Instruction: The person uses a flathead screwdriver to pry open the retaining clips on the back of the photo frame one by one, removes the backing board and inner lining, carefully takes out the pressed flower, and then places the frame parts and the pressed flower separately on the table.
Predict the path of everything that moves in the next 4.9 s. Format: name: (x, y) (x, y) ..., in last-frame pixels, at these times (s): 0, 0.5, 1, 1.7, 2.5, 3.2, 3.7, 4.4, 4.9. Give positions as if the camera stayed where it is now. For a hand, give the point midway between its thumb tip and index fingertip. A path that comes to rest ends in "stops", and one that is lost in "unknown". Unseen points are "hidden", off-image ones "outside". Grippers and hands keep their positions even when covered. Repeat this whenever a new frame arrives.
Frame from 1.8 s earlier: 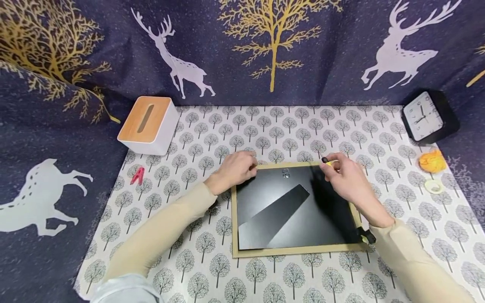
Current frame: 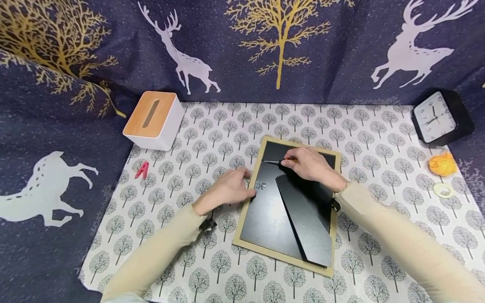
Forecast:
yellow-handled flathead screwdriver: (286, 162) (285, 162) (273, 155) (290, 153) (311, 151) (337, 160) (328, 162) (315, 172) (295, 165)
left hand: (252, 185) (257, 166) (256, 167) (257, 173) (252, 162) (269, 146) (258, 148) (242, 184) (243, 170)
right hand: (282, 162) (280, 162) (274, 157) (266, 152) (309, 150) (333, 158) (325, 165) (314, 174) (295, 171)

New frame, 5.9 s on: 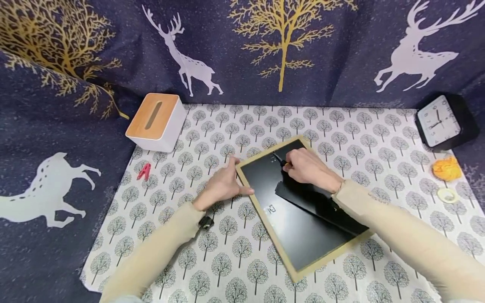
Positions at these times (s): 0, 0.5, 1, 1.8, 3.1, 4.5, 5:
wooden photo frame: (303, 204) (309, 189) (308, 188) (309, 188) (311, 189) (303, 191) (301, 193)
black backing board with stand: (303, 204) (309, 189) (308, 188) (309, 188) (311, 189) (303, 191) (301, 193)
yellow-handled flathead screwdriver: (286, 165) (275, 171) (280, 165) (279, 165) (393, 189) hidden hidden
left hand: (246, 176) (245, 200) (248, 186) (249, 185) (250, 185) (242, 182) (238, 181)
right hand: (289, 170) (281, 175) (279, 166) (278, 166) (389, 186) unknown

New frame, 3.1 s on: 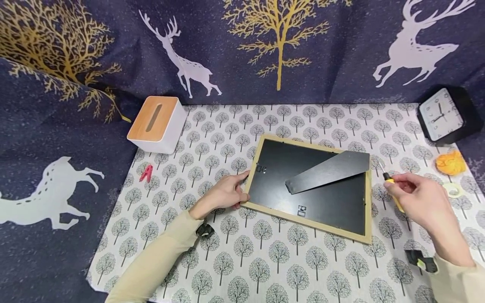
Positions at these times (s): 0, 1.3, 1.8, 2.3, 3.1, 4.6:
wooden photo frame: (311, 187) (302, 189) (300, 191) (299, 192) (297, 193) (279, 193)
black backing board with stand: (311, 187) (302, 189) (300, 191) (299, 192) (297, 193) (279, 193)
yellow-handled flathead screwdriver: (392, 185) hidden hidden (446, 233) stops
left hand: (249, 184) (242, 181) (238, 180) (236, 180) (230, 187) (237, 143)

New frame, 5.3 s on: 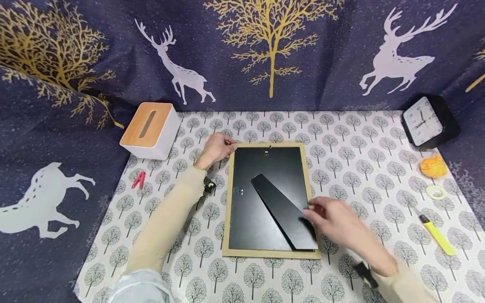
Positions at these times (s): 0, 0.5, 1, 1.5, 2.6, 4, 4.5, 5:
black backing board with stand: (271, 198) (268, 198) (268, 198) (268, 197) (270, 192) (319, 139) (375, 120) (412, 117)
left hand: (235, 145) (234, 145) (233, 145) (233, 146) (228, 164) (231, 178) stops
right hand: (303, 214) (285, 218) (289, 213) (289, 214) (292, 212) (358, 196) (404, 195) (436, 177)

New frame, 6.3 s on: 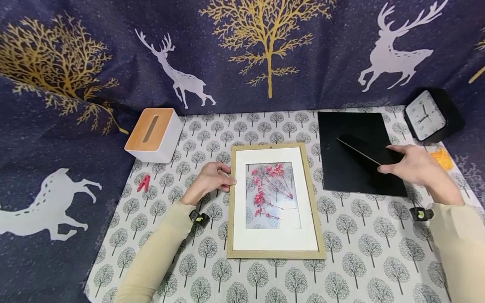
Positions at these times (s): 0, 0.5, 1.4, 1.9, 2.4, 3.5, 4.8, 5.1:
black backing board with stand: (358, 151) (362, 150) (371, 148) stops
right hand: (386, 156) (394, 154) (402, 157) (399, 163) (398, 166) (402, 167) (290, 185) (286, 190)

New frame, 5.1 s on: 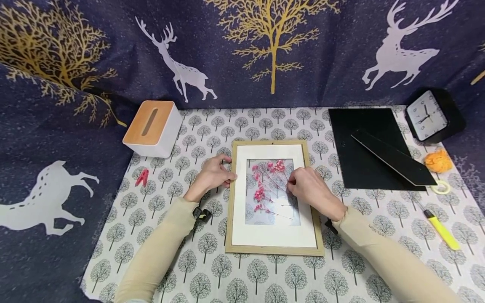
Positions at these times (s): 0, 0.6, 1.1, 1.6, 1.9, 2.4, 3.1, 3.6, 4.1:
pink pressed flower sprig: (283, 173) (282, 171) (293, 170) (344, 190) (369, 202) (379, 210) stops
right hand: (288, 187) (288, 189) (306, 187) (356, 210) (380, 223) (394, 229) (349, 196) (300, 188) (284, 192)

